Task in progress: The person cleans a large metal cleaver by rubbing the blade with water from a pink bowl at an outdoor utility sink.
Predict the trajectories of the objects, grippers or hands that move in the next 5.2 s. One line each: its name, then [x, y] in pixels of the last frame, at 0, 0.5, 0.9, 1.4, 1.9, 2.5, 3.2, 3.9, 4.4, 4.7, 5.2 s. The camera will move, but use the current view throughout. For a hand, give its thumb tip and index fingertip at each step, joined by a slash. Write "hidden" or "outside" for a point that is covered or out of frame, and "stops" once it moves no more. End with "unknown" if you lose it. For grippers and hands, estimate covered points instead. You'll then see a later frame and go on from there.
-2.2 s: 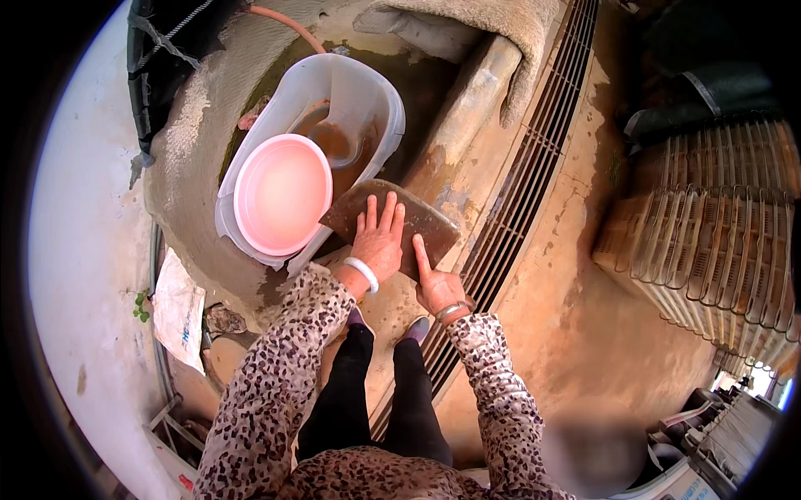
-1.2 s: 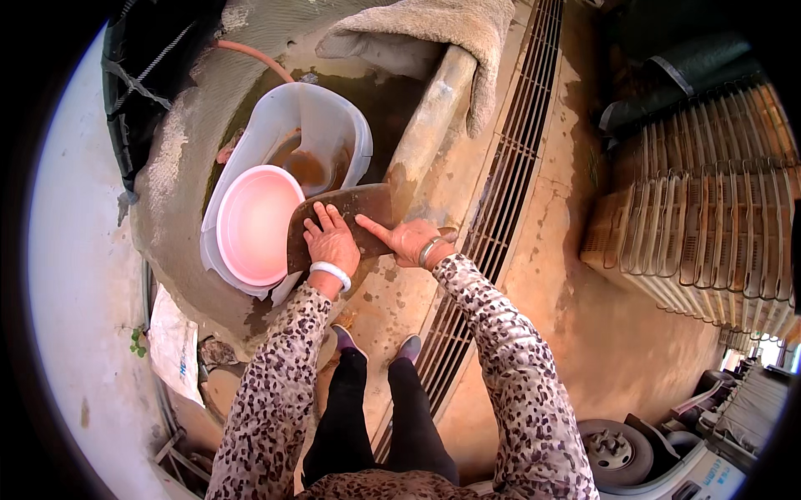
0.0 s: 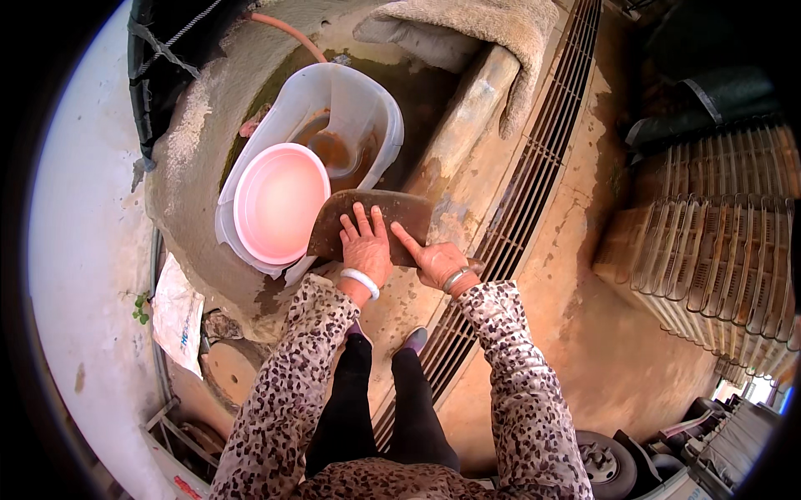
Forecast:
large rusty metal cleaver: [372, 227] [378, 253] [379, 248] [369, 214] [371, 236] [371, 226] [375, 227] [384, 246] [392, 193] [388, 225] [378, 197]
left hand: [378, 250]/[373, 209] [386, 280]/[377, 232] [390, 275]/[379, 230] [380, 239]/[383, 191] [382, 260]/[388, 217] [393, 246]/[387, 204] [403, 252]/[402, 212] [417, 278]/[418, 244] [423, 233]/[426, 197] [421, 259]/[421, 221] [406, 236]/[410, 192]
right hand: [430, 270]/[396, 222] [432, 292]/[400, 250] [430, 289]/[401, 244] [427, 252]/[392, 206] [428, 276]/[395, 232] [429, 262]/[396, 218] [430, 261]/[427, 217] [426, 293]/[437, 251] [430, 258]/[446, 212] [426, 275]/[442, 231] [424, 247]/[431, 197]

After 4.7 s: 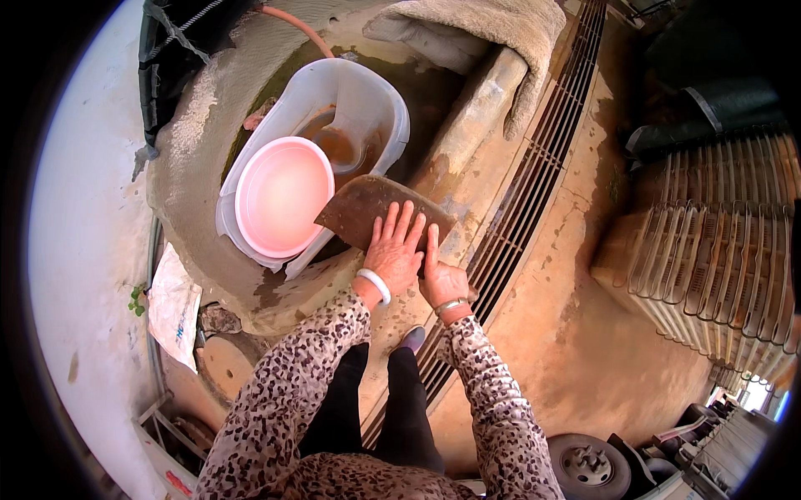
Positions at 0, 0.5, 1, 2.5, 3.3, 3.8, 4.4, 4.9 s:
large rusty metal cleaver: [387, 219] [378, 191] [385, 232] [445, 236] [453, 225] [450, 182] [460, 184] [468, 190]
left hand: [419, 253]/[420, 215] [404, 230]/[409, 186] [407, 273]/[415, 229] [460, 249]/[457, 215] [461, 247]/[460, 212] [332, 169]/[342, 167] [290, 221]/[302, 225] [432, 201]/[431, 180]
right hand: [423, 269]/[440, 226] [421, 242]/[430, 192] [420, 286]/[433, 240] [437, 288]/[443, 289] [438, 283]/[445, 281] [444, 235]/[451, 240] [450, 238]/[455, 252] [447, 249]/[450, 258]

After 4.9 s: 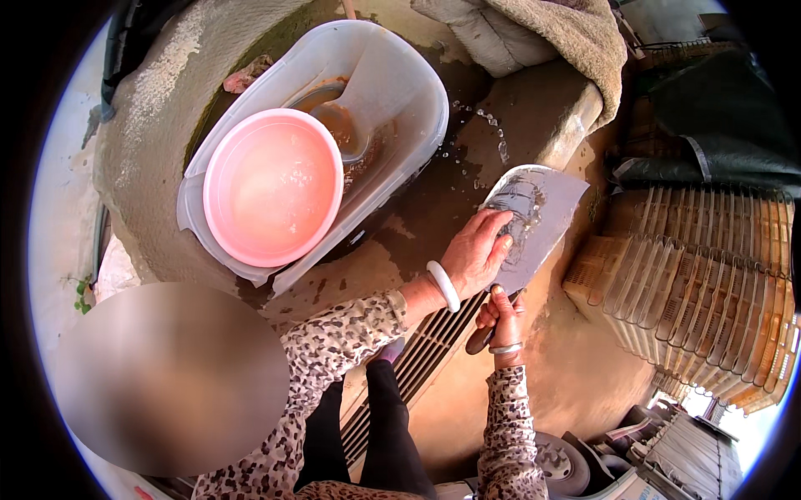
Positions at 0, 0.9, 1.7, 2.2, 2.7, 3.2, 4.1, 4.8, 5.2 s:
large rusty metal cleaver: [527, 226] [517, 222] [532, 209] [513, 253] [507, 270] [506, 240] [517, 218] [502, 241] [509, 246]
left hand: [510, 244]/[508, 217] [510, 244]/[518, 200] [525, 228]/[533, 186] [508, 277]/[514, 235] [498, 296]/[510, 255] [502, 265]/[506, 221] [513, 239]/[515, 195] [504, 266]/[500, 222] [507, 272]/[508, 228]
right hand: [496, 287]/[497, 298] [487, 282]/[488, 282] [495, 267]/[495, 267] [478, 310]/[480, 309] [466, 326]/[468, 319] [476, 299]/[478, 300] [487, 278]/[488, 279] [480, 304]/[483, 303] [482, 309]/[486, 302]

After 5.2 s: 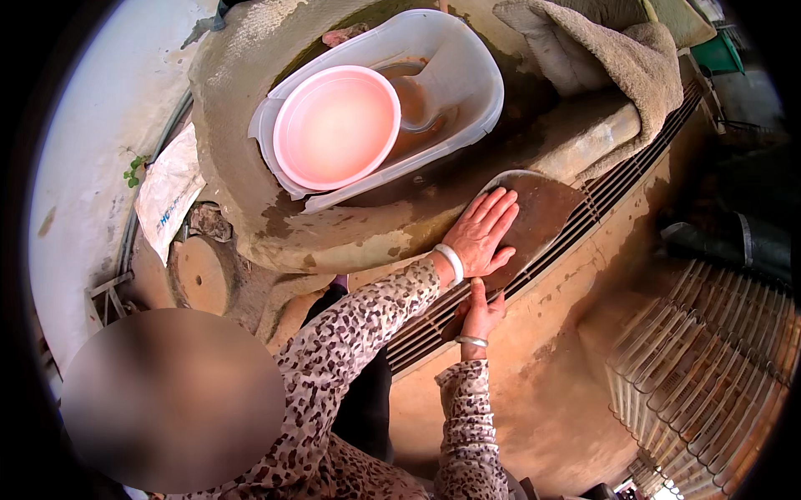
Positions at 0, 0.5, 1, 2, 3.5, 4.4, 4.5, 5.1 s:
large rusty metal cleaver: [518, 226] [536, 194] [530, 216] [537, 206] [540, 261] [464, 397] stops
left hand: [509, 249]/[518, 203] [528, 216]/[534, 172] [520, 239]/[529, 196] [527, 228]/[537, 185] [474, 194]/[477, 196] [388, 434]/[423, 396] [388, 434]/[422, 396] [397, 430]/[434, 390]
right hand: [477, 279]/[484, 276] [496, 248]/[498, 258] [485, 266]/[486, 269] [492, 256]/[495, 257] [522, 321]/[509, 335] [455, 431]/[447, 446] stops

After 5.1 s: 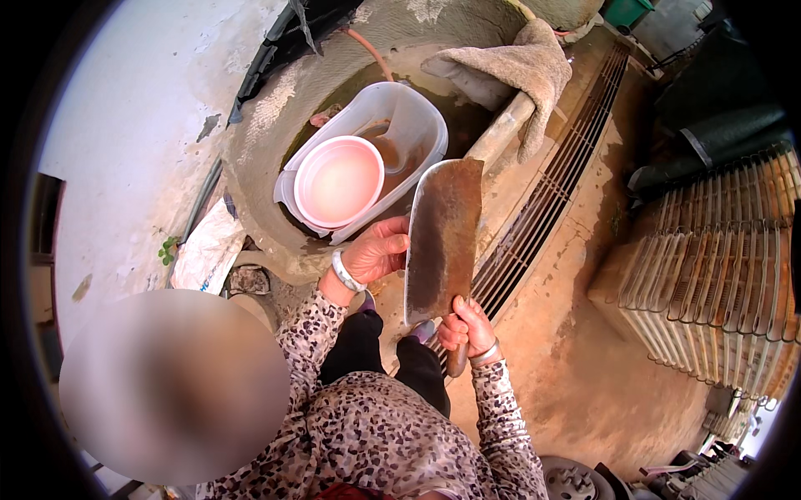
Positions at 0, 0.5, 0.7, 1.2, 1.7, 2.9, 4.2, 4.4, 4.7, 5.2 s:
large rusty metal cleaver: [443, 240] [450, 236] [453, 237] [468, 234] [489, 217] [476, 206] [484, 163] [479, 199] [488, 175] [480, 204]
left hand: [405, 234]/[421, 228] [413, 275]/[441, 246] [417, 283]/[444, 248] [432, 293]/[450, 262] [466, 223]/[461, 202] [472, 214]/[468, 184] [478, 178]/[474, 152] [475, 208]/[473, 182] [477, 190]/[476, 166] [470, 212]/[470, 187]
right hand: [461, 297]/[455, 309] [468, 292]/[461, 303] [470, 293]/[459, 301] [475, 287]/[471, 297] [473, 260]/[474, 265] [461, 238]/[464, 239] [467, 203]/[469, 209] [460, 229]/[462, 232] [465, 213]/[467, 217] [459, 233]/[460, 236]

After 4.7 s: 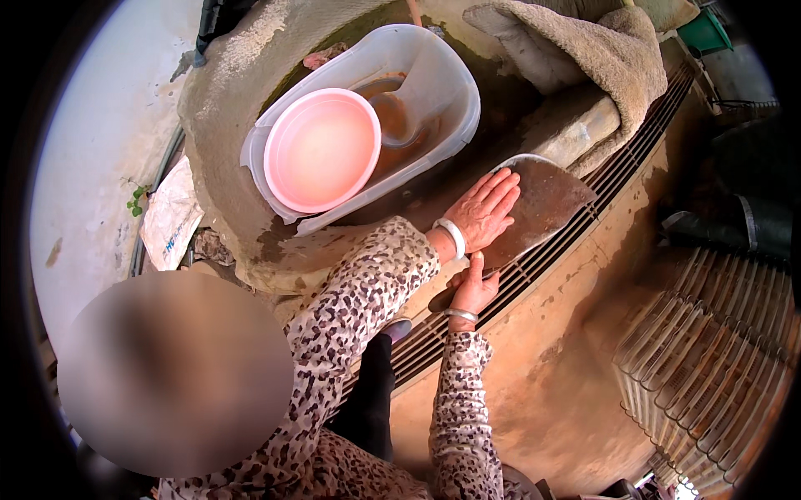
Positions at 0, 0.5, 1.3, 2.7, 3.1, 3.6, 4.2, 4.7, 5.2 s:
large rusty metal cleaver: [524, 210] [500, 250] [492, 256] [518, 203] [518, 205] [524, 194] [422, 224] [426, 252] [461, 208]
left hand: [502, 227]/[511, 194] [483, 257]/[493, 224] [484, 257]/[489, 226] [495, 223]/[502, 191] [494, 223]/[500, 192] [500, 207]/[499, 173] [404, 261]/[405, 257] [443, 281]/[450, 238] [467, 248]/[478, 209]
right hand: [475, 257]/[476, 259] [458, 285]/[459, 285] [456, 289]/[458, 293] [472, 256]/[471, 266] [471, 257]/[470, 264] [479, 244]/[485, 252] [430, 299]/[448, 260] [425, 318]/[452, 284] [447, 290]/[479, 254]

